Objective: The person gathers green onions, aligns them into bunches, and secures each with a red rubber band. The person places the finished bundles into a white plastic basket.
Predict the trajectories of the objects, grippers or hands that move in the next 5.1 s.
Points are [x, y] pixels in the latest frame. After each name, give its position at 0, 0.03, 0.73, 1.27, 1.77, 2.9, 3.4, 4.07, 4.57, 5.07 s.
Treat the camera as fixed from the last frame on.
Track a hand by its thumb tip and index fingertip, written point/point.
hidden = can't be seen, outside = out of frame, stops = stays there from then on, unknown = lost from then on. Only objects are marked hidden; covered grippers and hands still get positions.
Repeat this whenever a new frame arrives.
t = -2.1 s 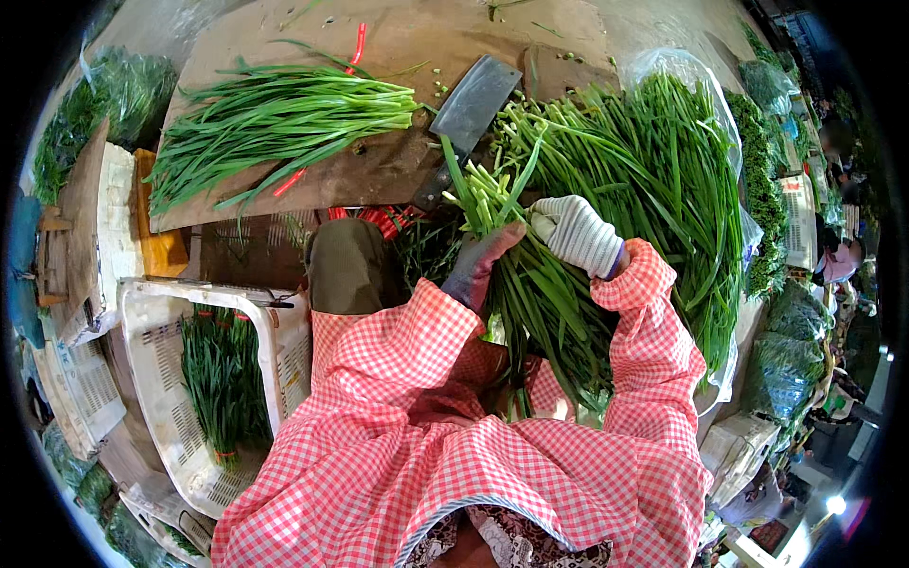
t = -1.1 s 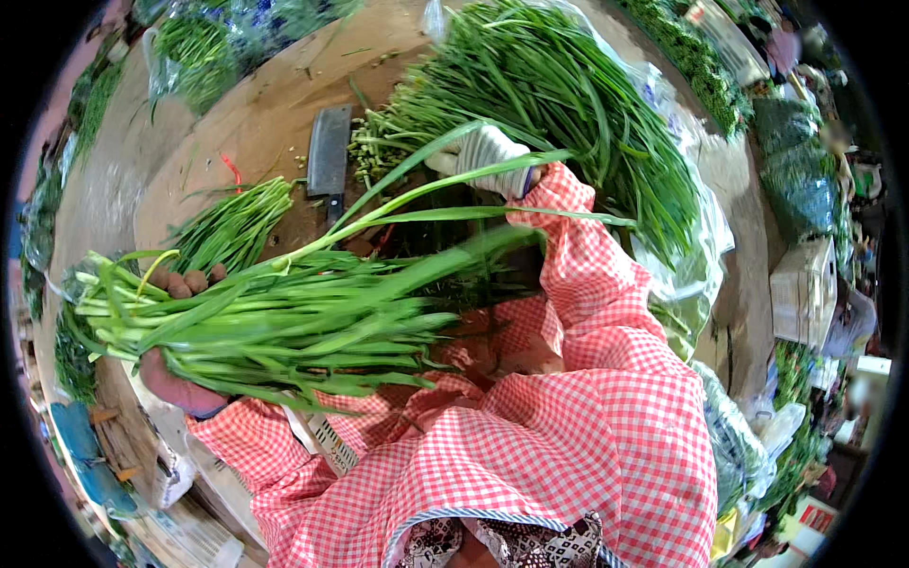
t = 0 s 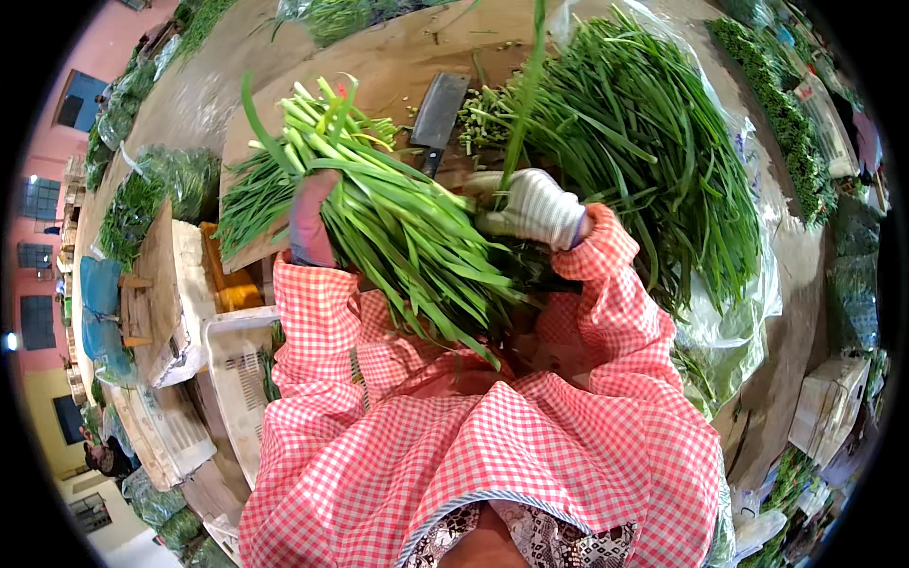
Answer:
bunch of green onions: [391, 220] [389, 227] [396, 233] [369, 229] [461, 141] [542, 139] [388, 74] [451, 59] outside [318, 119]
left hand: [324, 176]/[349, 145] [322, 180]/[348, 150] [361, 220]/[377, 198] [332, 191]/[346, 162] [480, 71]/[479, 46] [390, 117]/[434, 91] [298, 28]/[322, 13] outside [482, 3]/outside [241, 78]/[258, 49]
right hand: [486, 214]/[478, 185] [482, 221]/[475, 200] [413, 206]/[420, 202] [485, 170]/[492, 134] [434, 159]/[453, 116] [521, 170]/[575, 118] [586, 169]/[584, 163] [443, 36]/[451, 18] [422, 45]/[438, 18] [509, 72]/[506, 60]

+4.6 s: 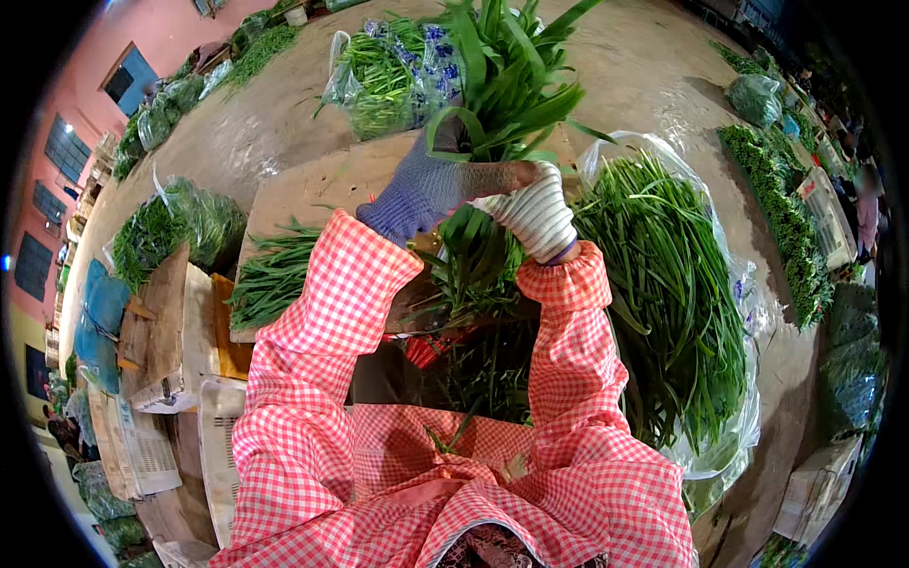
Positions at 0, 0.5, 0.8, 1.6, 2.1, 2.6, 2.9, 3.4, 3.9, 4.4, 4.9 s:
bunch of green onions: [494, 142] [354, 258] [306, 424] [320, 422] [331, 424] [334, 422] [340, 424] [347, 425] [350, 426] [338, 402] [343, 401]
left hand: [526, 177]/[514, 132] [287, 201]/[306, 166] [221, 397]/[236, 381] [232, 411]/[248, 397] [246, 398]/[253, 387] [248, 391]/[259, 385] [259, 389]/[270, 388] [264, 399]/[274, 388] [262, 397]/[275, 384] [256, 400]/[270, 386] [256, 392]/[269, 382]
right hand: [460, 194]/[479, 161] [537, 245]/[536, 226] [428, 397]/[438, 369] [463, 398]/[465, 384] [419, 385]/[413, 370] [390, 397]/[390, 388] [434, 403]/[436, 396] [441, 363]/[440, 361] [398, 380]/[399, 376] [526, 329]/[530, 326] [410, 403]/[401, 381]

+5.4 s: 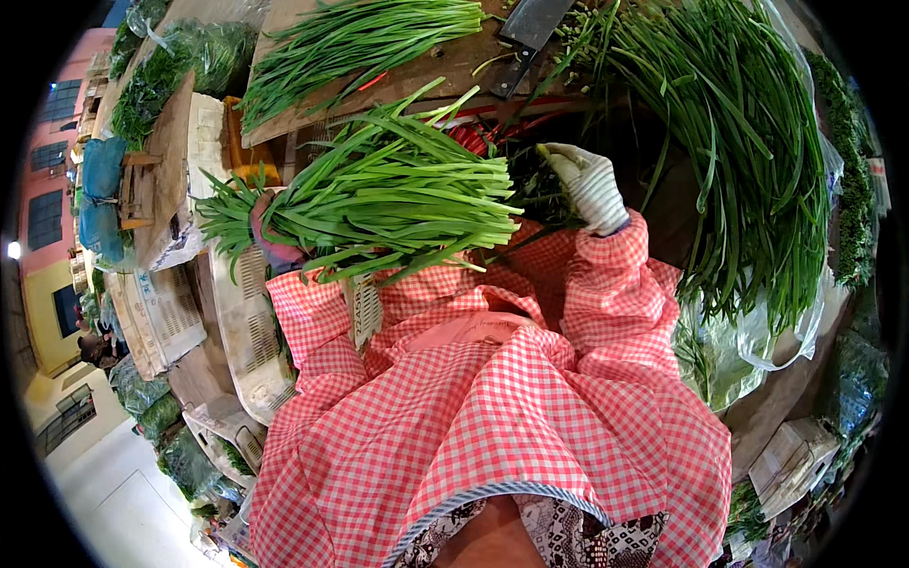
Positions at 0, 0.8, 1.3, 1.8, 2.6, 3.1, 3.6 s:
bunch of green onions: [376, 199] [361, 207] [358, 213] [365, 225] stops
left hand: [264, 197]/[280, 190] [256, 207]/[265, 206] [262, 210]/[268, 213] [257, 237]/[270, 226] [269, 231]/[283, 224] [267, 232]/[280, 215] [263, 223]/[276, 212]
right hand: [532, 157]/[528, 147] [475, 172]/[485, 146] [475, 178]/[476, 155] [611, 133]/[620, 136] [553, 152]/[556, 148] [490, 175]/[475, 161] [451, 164]/[463, 157]

